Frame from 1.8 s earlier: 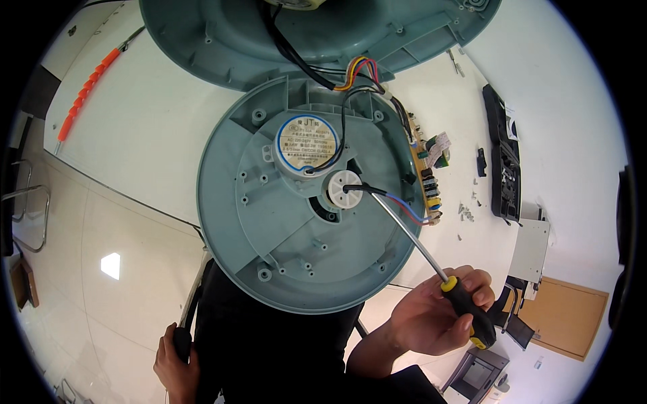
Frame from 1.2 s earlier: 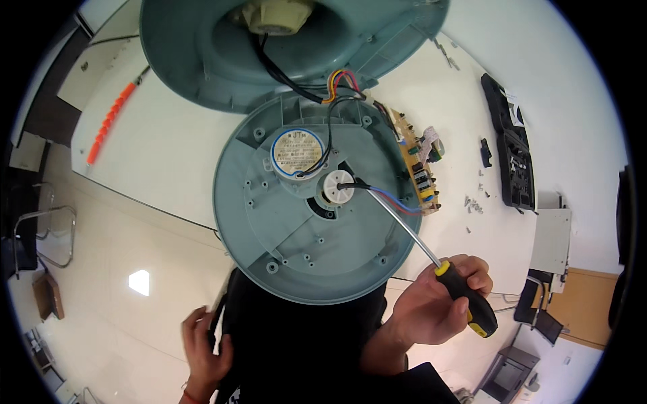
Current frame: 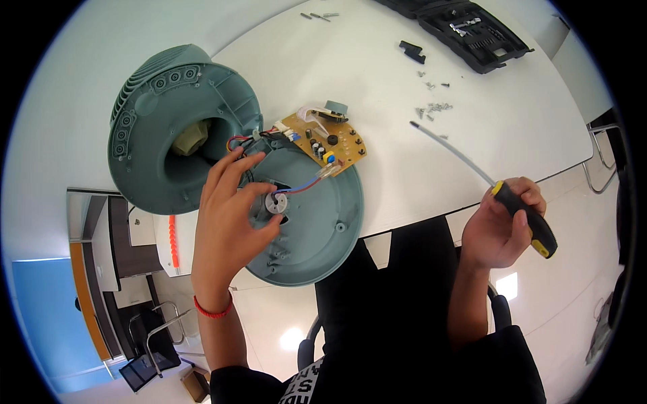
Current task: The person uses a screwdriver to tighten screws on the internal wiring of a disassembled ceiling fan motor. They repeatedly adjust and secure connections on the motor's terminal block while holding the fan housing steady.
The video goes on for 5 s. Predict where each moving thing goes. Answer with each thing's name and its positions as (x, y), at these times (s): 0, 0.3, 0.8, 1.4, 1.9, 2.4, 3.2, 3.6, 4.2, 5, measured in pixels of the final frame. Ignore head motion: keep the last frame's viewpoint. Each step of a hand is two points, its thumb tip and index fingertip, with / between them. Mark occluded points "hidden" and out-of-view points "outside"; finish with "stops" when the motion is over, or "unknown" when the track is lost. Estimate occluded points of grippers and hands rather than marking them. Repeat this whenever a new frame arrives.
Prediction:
black and yellow screwdriver: (501, 191) (511, 181) (508, 180) (507, 180) (506, 179) (506, 178) (508, 178) (510, 179) (520, 181) (524, 182)
right hand: (521, 217)/(525, 195) (529, 205)/(532, 185) (525, 203)/(530, 184) (525, 201)/(529, 183) (524, 200)/(529, 183) (524, 200)/(529, 182) (526, 200)/(529, 179) (527, 201)/(533, 183) (537, 204)/(541, 185) (542, 205)/(545, 188)

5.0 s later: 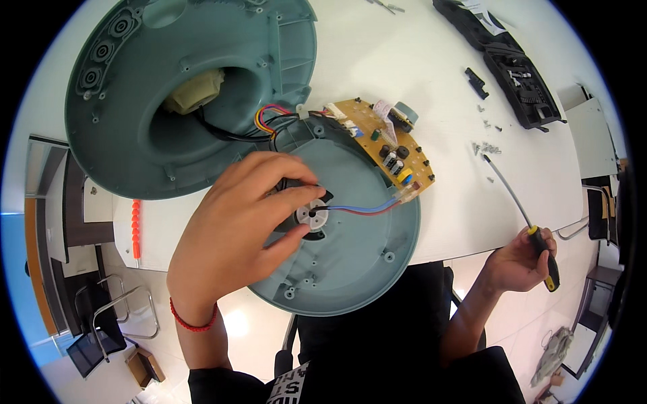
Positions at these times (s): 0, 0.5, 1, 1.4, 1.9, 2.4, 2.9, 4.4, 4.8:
black and yellow screwdriver: (534, 233) (533, 231) (534, 230) (534, 230) (534, 236) (530, 255) (532, 260) (515, 317) (514, 321)
small silver screw: (490, 180) (490, 180) (490, 180) (490, 180) (490, 180) (490, 180) (487, 192) (416, 293) (409, 286)
left hand: (293, 230)/(314, 201) (292, 229)/(310, 203) (300, 232)/(309, 206) (302, 234)/(311, 203) (294, 234)/(305, 203) (295, 233)/(304, 203) (324, 309)/(348, 292) (419, 305)/(423, 293) (409, 305)/(414, 294)
right hand: (544, 257)/(549, 244) (544, 255)/(549, 240) (545, 254)/(549, 239) (544, 254)/(549, 240) (544, 259)/(548, 248) (541, 275)/(544, 263) (545, 279)/(545, 264) (541, 333)/(537, 313) (539, 339)/(535, 318)

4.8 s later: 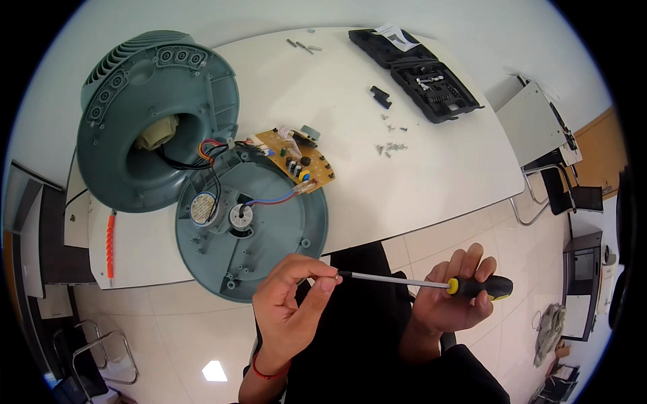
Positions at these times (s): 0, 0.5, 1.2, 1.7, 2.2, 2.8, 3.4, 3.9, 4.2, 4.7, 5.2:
black and yellow screwdriver: (453, 286) (451, 289) (446, 314) (436, 320) (325, 227) (236, 174) (237, 175) (241, 162) (238, 160) (233, 155) (218, 139)
small silver screw: (336, 273) (333, 277) (329, 272) (316, 271) hidden hidden hidden hidden hidden hidden hidden
left hand: (330, 280)/(330, 269) (327, 280)/(327, 268) (317, 273)/(328, 269) (303, 273)/(316, 267) (231, 263)/(231, 239) (230, 214)/(230, 200) (230, 217)/(223, 206) (237, 219)/(222, 211) (239, 226)/(222, 214) (236, 224)/(227, 207) (228, 221)/(218, 207)
right hand: (489, 295)/(478, 278) (487, 299)/(475, 282) (470, 339)/(473, 317) (457, 350)/(466, 323) (346, 223)/(364, 175) (198, 159)/(219, 124) (213, 164)/(229, 125) (219, 168)/(230, 127) (218, 168)/(229, 126) (215, 171)/(225, 125) (209, 169)/(214, 121)

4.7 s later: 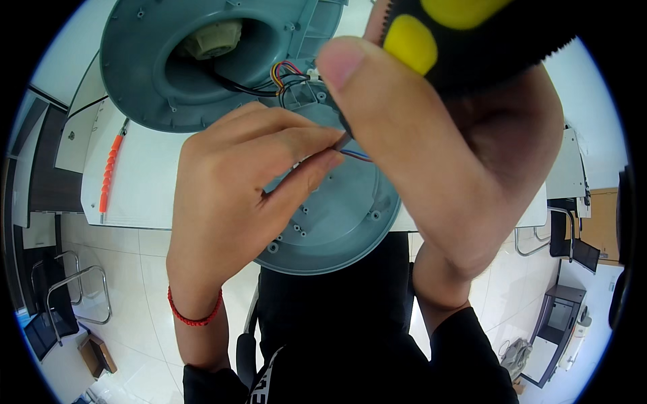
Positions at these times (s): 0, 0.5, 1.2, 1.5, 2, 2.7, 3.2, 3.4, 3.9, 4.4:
black and yellow screwdriver: (384, 81) (368, 54) (320, 129) (339, 90) (355, 87) (361, 93) (372, 92) (361, 100) (419, 68) (430, 51)
left hand: (322, 171)/(321, 146) (309, 164)/(302, 142) (304, 150)/(304, 133) (318, 148)/(321, 136) (333, 148)/(322, 138) (330, 144)/(319, 134) (352, 141)/(345, 117) (350, 137)/(343, 109) (378, 112)/(369, 100) (410, 106)/(392, 85)
right hand: (389, 87)/(413, 42) (377, 80)/(398, 28) (378, 39)/outside outside unknown

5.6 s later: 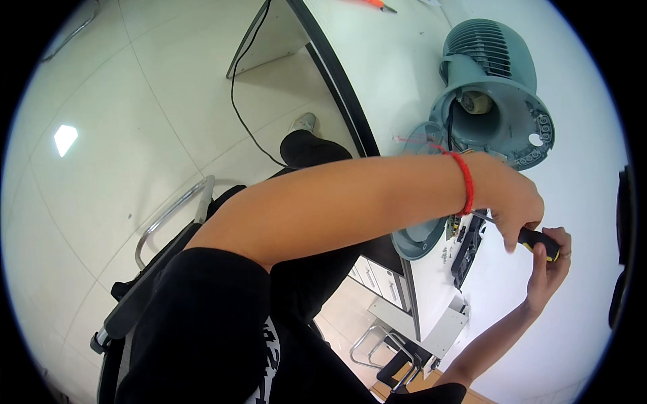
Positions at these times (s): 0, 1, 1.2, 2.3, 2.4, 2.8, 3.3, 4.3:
black and yellow screwdriver: (521, 235) (513, 229) (514, 223) (527, 239) (526, 242) (505, 219) (514, 212) (507, 207)
left hand: (506, 238)/(516, 226) (501, 237)/(513, 224) (501, 231)/(514, 215) (511, 257)/(503, 242) (507, 258)/(499, 244) (512, 251)/(502, 235) (516, 241)/(512, 223) (516, 228)/(512, 217)
right hand: (537, 243)/(544, 235) (547, 227)/(552, 205) (550, 227)/(550, 203) (548, 233)/(545, 209) (543, 234)/(542, 210) (545, 213)/(543, 200) (543, 192)/(540, 185) (537, 195)/(539, 187)

